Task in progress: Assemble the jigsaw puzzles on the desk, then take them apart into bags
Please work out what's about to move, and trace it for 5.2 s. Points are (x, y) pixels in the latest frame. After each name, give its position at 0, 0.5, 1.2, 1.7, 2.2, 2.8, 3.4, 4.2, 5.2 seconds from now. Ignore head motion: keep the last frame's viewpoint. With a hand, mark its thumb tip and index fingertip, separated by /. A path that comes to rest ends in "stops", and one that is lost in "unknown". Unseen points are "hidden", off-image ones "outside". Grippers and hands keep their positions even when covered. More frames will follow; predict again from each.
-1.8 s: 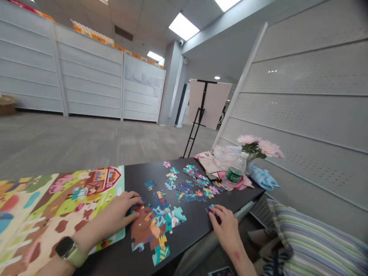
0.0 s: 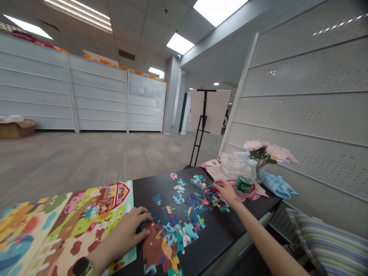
red and teal puzzle piece: (212, 186) (171, 206) (157, 225) (157, 225) (154, 230) (154, 234) (121, 219) hidden hidden
purple puzzle piece with red spot: (207, 203) (207, 203) (207, 203) (207, 203) hidden hidden (204, 190) (146, 226) (148, 226)
left hand: (148, 231)/(153, 224) (155, 224)/(157, 211) (151, 226)/(154, 223) (155, 226)/(156, 223) (153, 225)/(155, 222) (154, 237)/(161, 233) (121, 225)/(125, 231) (145, 224)/(150, 219) (150, 230)/(154, 227)
right hand: (210, 182)/(211, 184) (173, 202)/(176, 201) (176, 225)/(170, 223) outside/(195, 256) (209, 221)/(207, 208) (210, 224)/(208, 213) (200, 184)/(201, 179) (198, 212)/(198, 209) (198, 216)/(195, 216)

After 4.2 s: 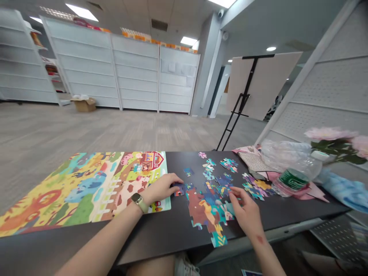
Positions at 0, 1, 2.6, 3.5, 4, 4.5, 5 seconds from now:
red and teal puzzle piece: hidden hidden (153, 190) (161, 192) (178, 215) (182, 216) (184, 219)
left hand: (179, 188)/(183, 185) (183, 193)/(186, 192) (143, 199)/(152, 181) (155, 201)/(162, 187) (175, 228)/(179, 208) (181, 229)/(181, 211) (182, 228)/(181, 219)
right hand: (232, 192)/(230, 189) (231, 196)/(227, 195) (276, 223)/(272, 216) (181, 206)/(175, 204) (224, 203)/(217, 201) (223, 205)/(216, 202) (221, 206)/(214, 204)

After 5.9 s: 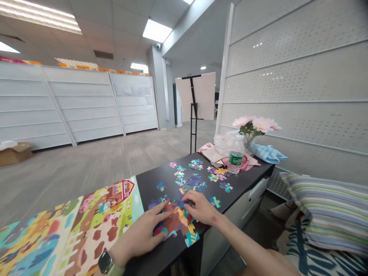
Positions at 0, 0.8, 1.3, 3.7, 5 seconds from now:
blue and teal puzzle piece: (226, 186) (226, 186) (226, 186) (224, 190) (213, 192)
left hand: (164, 235)/(174, 213) (166, 228)/(174, 210) (167, 216)/(174, 210) unknown
right hand: (187, 204)/(182, 203) (216, 187)/(212, 182) (221, 193)/(212, 183) (224, 184)/(222, 181) (180, 206)/(185, 202)

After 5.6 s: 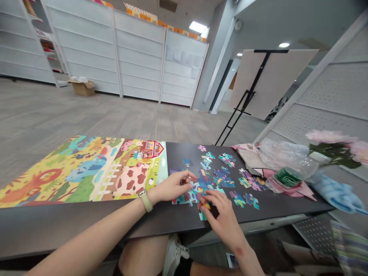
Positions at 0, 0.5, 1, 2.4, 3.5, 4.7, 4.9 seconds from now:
light blue leaf-patterned puzzle piece: (194, 193) (182, 205) (180, 202) (194, 205) (196, 209) stops
left hand: (196, 186)/(198, 184) (181, 200)/(181, 197) (176, 188)/(182, 189) (189, 203)/(189, 194) (191, 212)/(201, 192) stops
right hand: (204, 206)/(202, 200) (204, 200)/(204, 196) (183, 223)/(177, 212) (206, 207)/(197, 206) (219, 204)/(209, 198) (274, 191)/(268, 176) (274, 194)/(273, 177)

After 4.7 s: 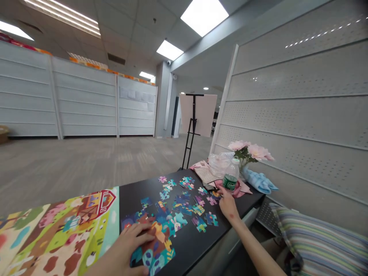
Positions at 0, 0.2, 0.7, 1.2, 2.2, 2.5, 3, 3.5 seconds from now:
teal corner puzzle piece: (164, 195) (164, 195) (164, 195) (164, 195) (163, 195) (160, 193) outside outside
left hand: (142, 275)/(156, 238) (144, 273)/(156, 238) (145, 273)/(156, 237) (145, 275)/(156, 239) (163, 203)/(164, 197) (158, 202)/(158, 195) outside outside
right hand: (223, 199)/(216, 187) (224, 201)/(220, 186) (223, 193)/(219, 189) (213, 199)/(211, 196) (212, 199)/(211, 196) stops

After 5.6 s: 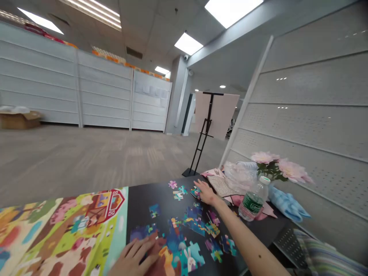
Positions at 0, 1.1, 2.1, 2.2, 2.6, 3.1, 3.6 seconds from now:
turquoise and white puzzle piece: (196, 192) (183, 213) (191, 224) (191, 226) (190, 232) (189, 233) (192, 232)
left hand: (146, 269)/(158, 257) outside/(163, 258) stops
right hand: (196, 190)/(196, 184) (184, 212)/(182, 203) (193, 223)/(195, 214) (193, 226)/(195, 216) (193, 231)/(197, 229) (193, 232)/(196, 232) (195, 224)/(192, 221)

